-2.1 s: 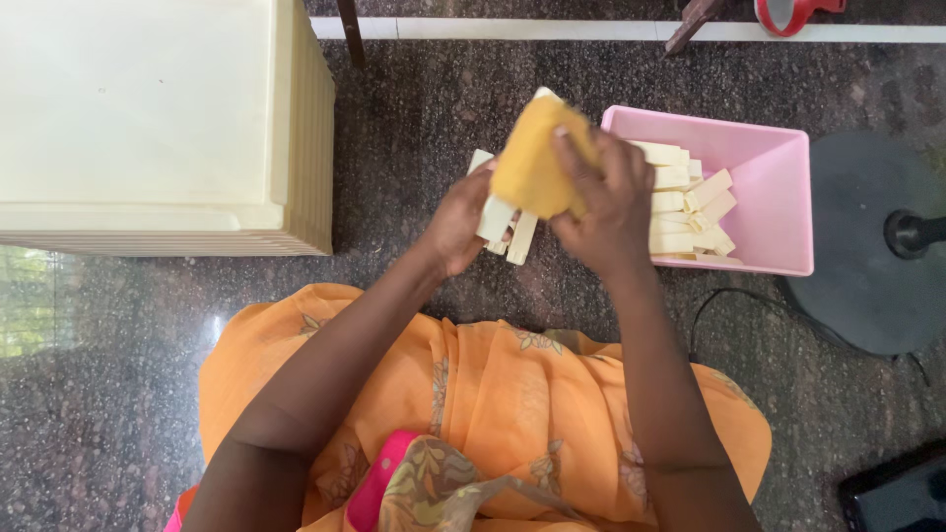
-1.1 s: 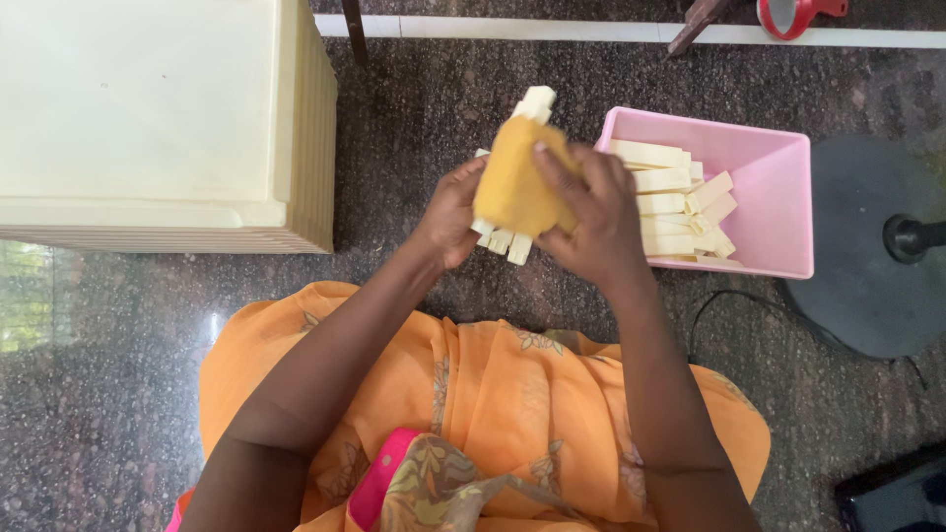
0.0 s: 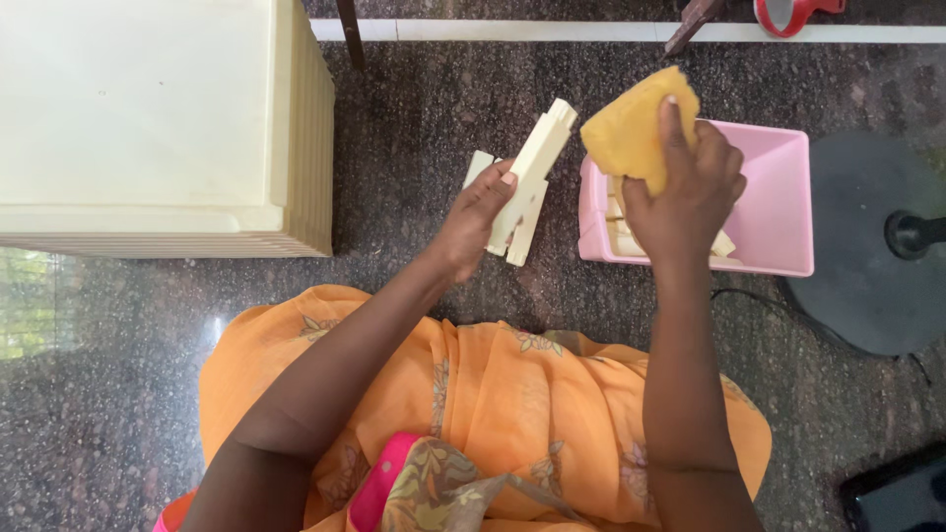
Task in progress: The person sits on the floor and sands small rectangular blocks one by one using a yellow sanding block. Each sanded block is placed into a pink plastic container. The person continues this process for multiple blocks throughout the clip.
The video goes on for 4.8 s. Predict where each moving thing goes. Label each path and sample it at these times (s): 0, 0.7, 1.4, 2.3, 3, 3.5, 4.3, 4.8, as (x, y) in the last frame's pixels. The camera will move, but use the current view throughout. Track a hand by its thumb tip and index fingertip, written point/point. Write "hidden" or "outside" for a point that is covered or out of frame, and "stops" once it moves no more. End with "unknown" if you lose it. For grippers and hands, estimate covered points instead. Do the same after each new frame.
yellow sanding sponge: (636, 130) (593, 143) (605, 145) (688, 196) (677, 192) (672, 193) (707, 182) (752, 187)
cream rectangular block: (531, 171) (514, 160) (512, 169) (439, 187) (449, 185) (454, 185) (447, 191) (457, 184)
left hand: (513, 176)/(529, 165) (512, 210)/(494, 156) (499, 213)/(489, 158) (445, 209)/(422, 190) (437, 209)/(429, 179) (452, 207)/(439, 174) (505, 272)/(477, 201) (503, 263)/(476, 197)
right hand: (635, 179)/(671, 98) (592, 197)/(623, 111) (598, 193)/(637, 113) (674, 226)/(731, 163) (664, 222)/(718, 157) (659, 223)/(711, 159) (694, 216)/(751, 158) (735, 216)/(802, 164)

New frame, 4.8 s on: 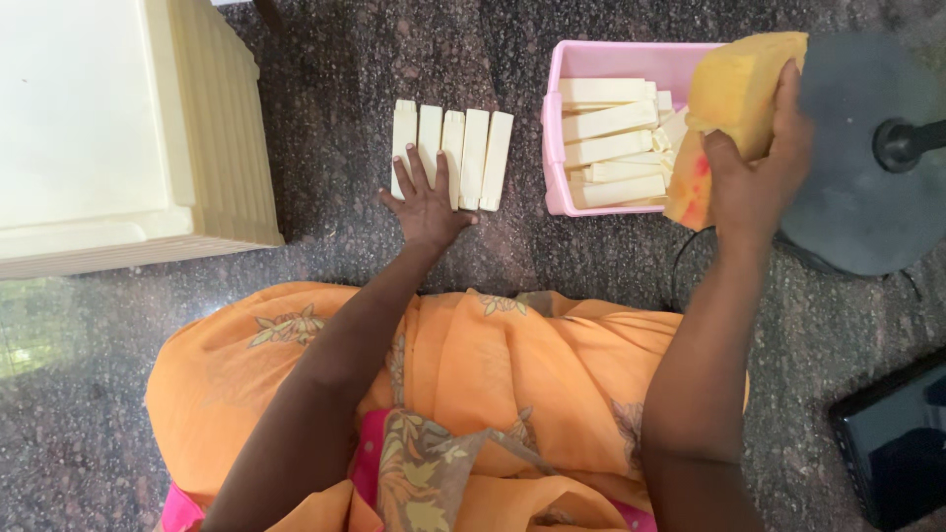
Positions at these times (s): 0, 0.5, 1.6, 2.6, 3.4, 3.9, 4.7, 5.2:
yellow sanding sponge: (732, 111) (769, 109) (789, 104) (480, 168) (469, 212) (500, 173) (541, 140) (450, 197)
cream rectangular block: hidden hidden (599, 122) (468, 195) (395, 132) (471, 178) (454, 158) (406, 119)
left hand: (477, 222)/(439, 153) (515, 199)/(485, 124) (587, 147)/(585, 127) (453, 133)/(461, 134) (362, 78)/(369, 78) (460, 124)/(482, 106) (433, 103)/(472, 110) (363, 69)/(414, 81)
right hand: (715, 147)/(787, 77) (750, 132)/(828, 72) (770, 124)/(846, 64) (493, 218)/(513, 143) (496, 244)/(456, 198) (501, 211)/(529, 132) (539, 192)/(571, 107) (484, 236)/(454, 180)

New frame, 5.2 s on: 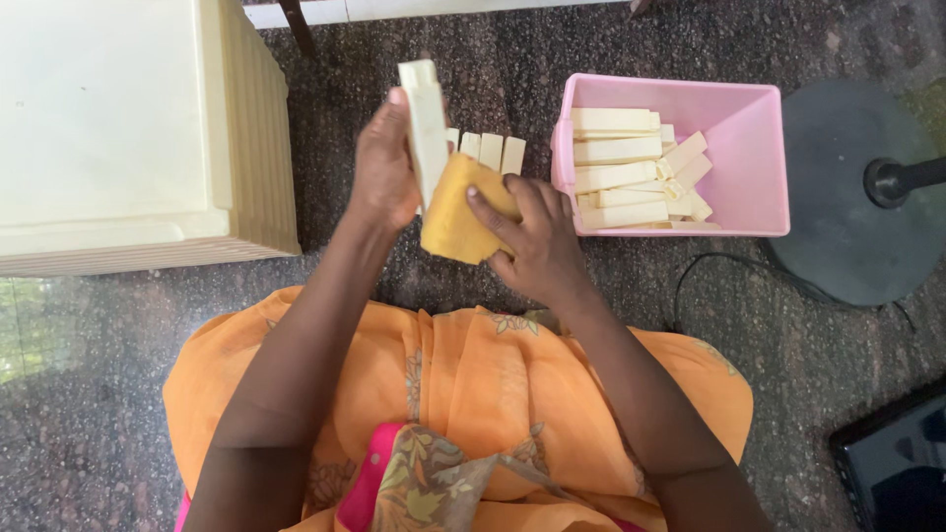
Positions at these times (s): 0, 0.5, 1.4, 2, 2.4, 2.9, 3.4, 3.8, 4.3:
yellow sanding sponge: (464, 210) (552, 164) (518, 191) (513, 184) (572, 152) (590, 141) (571, 149) (575, 149) (545, 163)
cream rectangular block: (427, 136) (470, 184) (443, 162) (480, 180) (491, 192) (492, 203) (487, 200) (487, 198) (482, 193)
left hand: (393, 89)/(436, 103) (449, 123)/(485, 142) (409, 107)/(440, 118) (470, 143)/(504, 146) (485, 149)/(518, 172) (497, 158)/(521, 186) (491, 153)/(517, 184) (493, 153)/(522, 180) (482, 146)/(515, 168)
right hand: (494, 248)/(470, 193) (548, 208)/(579, 129) (525, 236)/(527, 159) (519, 230)/(537, 157) (577, 199)/(604, 123) (592, 188)/(620, 120) (576, 197)/(596, 129) (580, 198)/(607, 128) (557, 211)/(580, 138)

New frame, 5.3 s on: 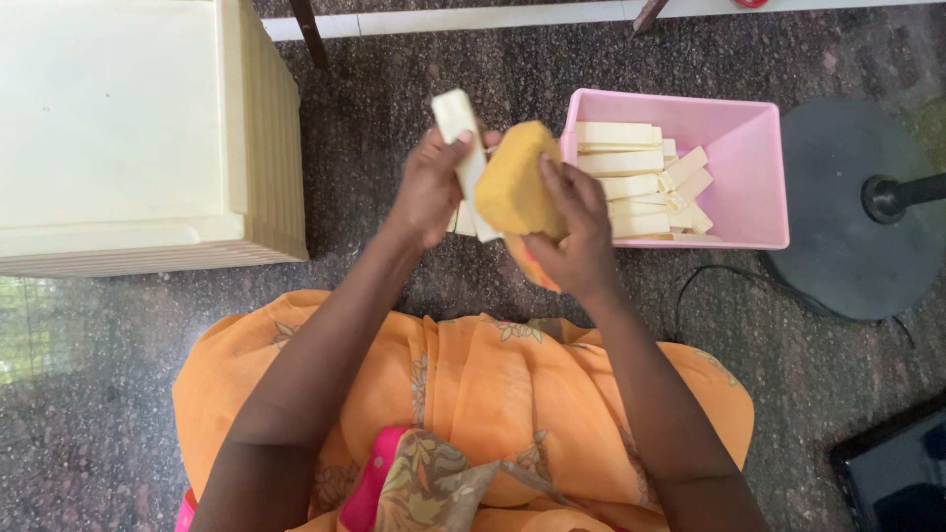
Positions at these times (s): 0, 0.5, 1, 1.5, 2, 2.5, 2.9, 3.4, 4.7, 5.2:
yellow sanding sponge: (519, 186) (498, 209) (518, 184) (518, 198) (553, 176) (500, 196) (540, 184) (507, 194) (492, 196) (541, 172)
cream rectangular block: (469, 163) (423, 141) (490, 193) (438, 138) (441, 142) (463, 150) (425, 129) (444, 146) (446, 146) (448, 155)
left hand: (468, 133)/(483, 131) (417, 103)/(435, 88) (478, 143)/(514, 148) (404, 98)/(414, 90) (420, 105)/(436, 89) (448, 125)/(465, 111) (399, 97)/(403, 81) (428, 113)/(428, 90) (424, 108)/(440, 83) (427, 119)/(435, 99)
right hand: (529, 233)/(547, 160) (508, 251)/(507, 184) (519, 229)/(548, 160) (528, 239)/(527, 173) (556, 215)/(580, 142) (511, 242)/(524, 171) (541, 222)/(558, 149) (527, 235)/(522, 171) (512, 238)/(516, 178) (545, 218)/(568, 148)

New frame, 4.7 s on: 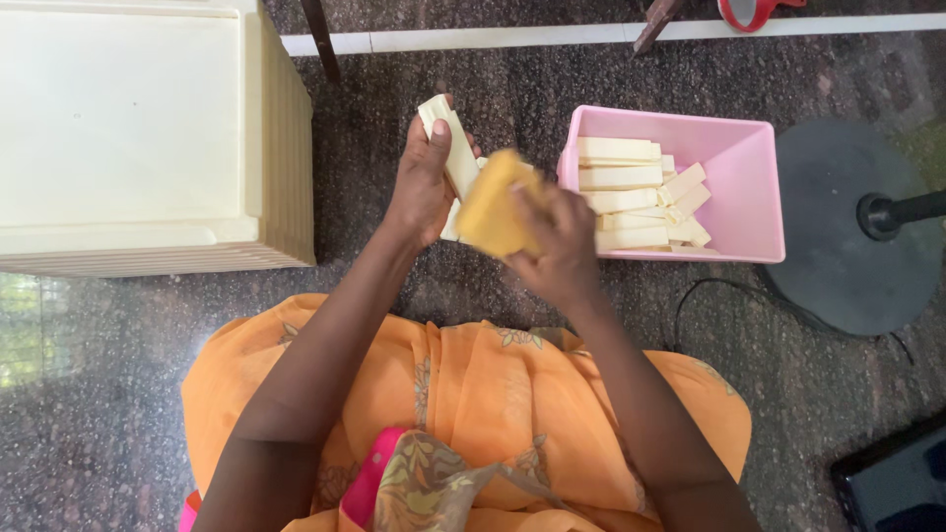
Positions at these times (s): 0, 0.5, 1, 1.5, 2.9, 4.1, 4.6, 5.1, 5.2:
yellow sanding sponge: (498, 204) (547, 182) (502, 213) (516, 191) (485, 238) (568, 167) (600, 161) (576, 171) (523, 193)
cream rectangular block: (455, 155) (457, 164) (449, 154) (484, 181) (424, 152) (486, 193) (489, 186) (482, 195) (483, 199)
left hand: (436, 119)/(451, 96) (438, 129)/(446, 111) (449, 131)/(452, 115) (483, 149)/(498, 135) (418, 118)/(425, 113) (495, 158)/(515, 166) (483, 151)/(510, 162) (475, 152)/(505, 154) (477, 153)/(514, 165)
right hand: (517, 245)/(522, 187) (550, 226)/(573, 159) (520, 253)/(512, 190) (534, 233)/(531, 177) (504, 274)/(494, 206) (570, 217)/(595, 147) (598, 211)/(625, 140) (583, 214)/(607, 144) (538, 248)/(549, 185)

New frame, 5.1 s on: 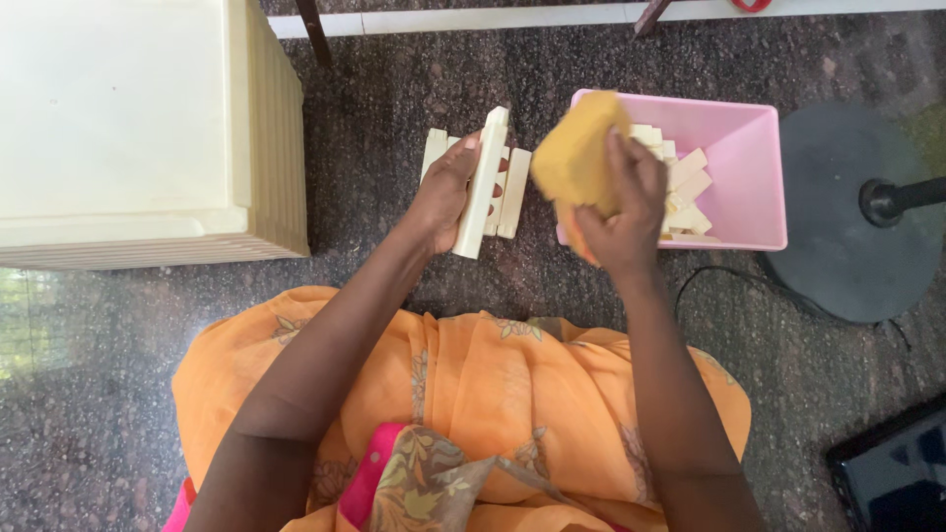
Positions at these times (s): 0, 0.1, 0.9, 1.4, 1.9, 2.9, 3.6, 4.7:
yellow sanding sponge: (579, 157) (525, 180) (545, 161) (484, 213) (484, 223) (599, 151) (665, 142) (813, 173)
cream rectangular block: (482, 182) (483, 186) (488, 195) (482, 184) (486, 185) (483, 192) (409, 160) (402, 185)
left hand: (475, 138)/(505, 139) (477, 139)/(515, 151) (496, 149)/(523, 171) (469, 138)/(498, 153) (473, 138)/(499, 159) (479, 136)/(511, 158) (415, 122)/(410, 116) (604, 188)/(604, 180)
right hand: (585, 201)/(611, 129) (539, 237)/(551, 171) (545, 204)/(565, 143) (510, 245)/(503, 192) (503, 255)/(513, 201) (587, 190)/(627, 124) (651, 168)/(706, 110) (802, 171)/(854, 140)

